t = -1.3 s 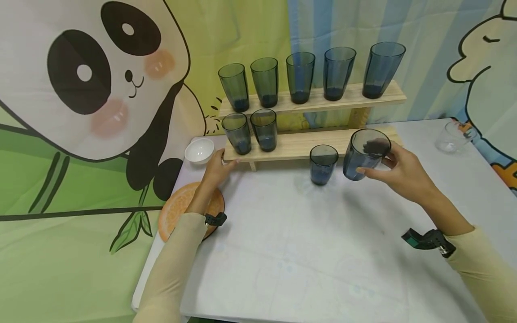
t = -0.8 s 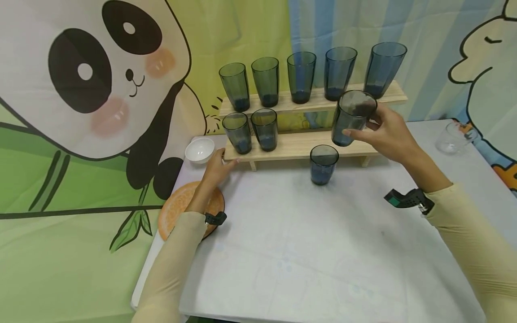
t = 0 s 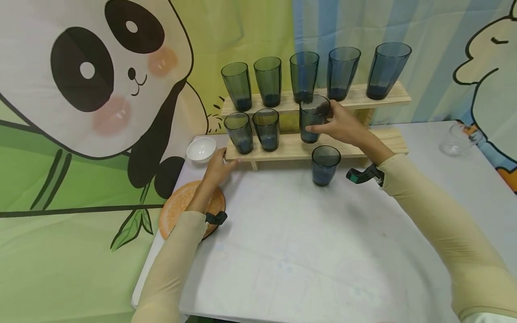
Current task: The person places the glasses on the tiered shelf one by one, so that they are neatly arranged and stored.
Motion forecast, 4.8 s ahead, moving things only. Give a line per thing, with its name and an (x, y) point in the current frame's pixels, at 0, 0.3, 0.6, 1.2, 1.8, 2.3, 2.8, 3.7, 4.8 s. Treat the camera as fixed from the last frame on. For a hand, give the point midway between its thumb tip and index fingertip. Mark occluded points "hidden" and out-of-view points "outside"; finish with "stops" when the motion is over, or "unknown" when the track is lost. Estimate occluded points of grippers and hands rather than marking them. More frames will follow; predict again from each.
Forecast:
dark blue drinking glass: (313, 118) (305, 124) (302, 127) stops
right hand: (312, 118) (305, 122) (302, 124) (301, 120) (309, 124) (335, 133) (345, 159) (326, 169) (323, 170)

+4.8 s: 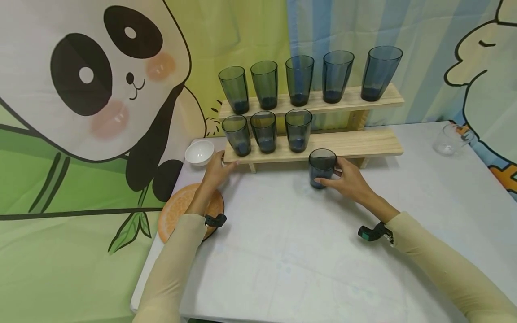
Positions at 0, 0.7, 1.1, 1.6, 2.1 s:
dark blue drinking glass: (322, 169) (322, 173) (328, 165) (340, 145) (339, 131)
right hand: (320, 171) (320, 172) (327, 167) (339, 149) (338, 134)

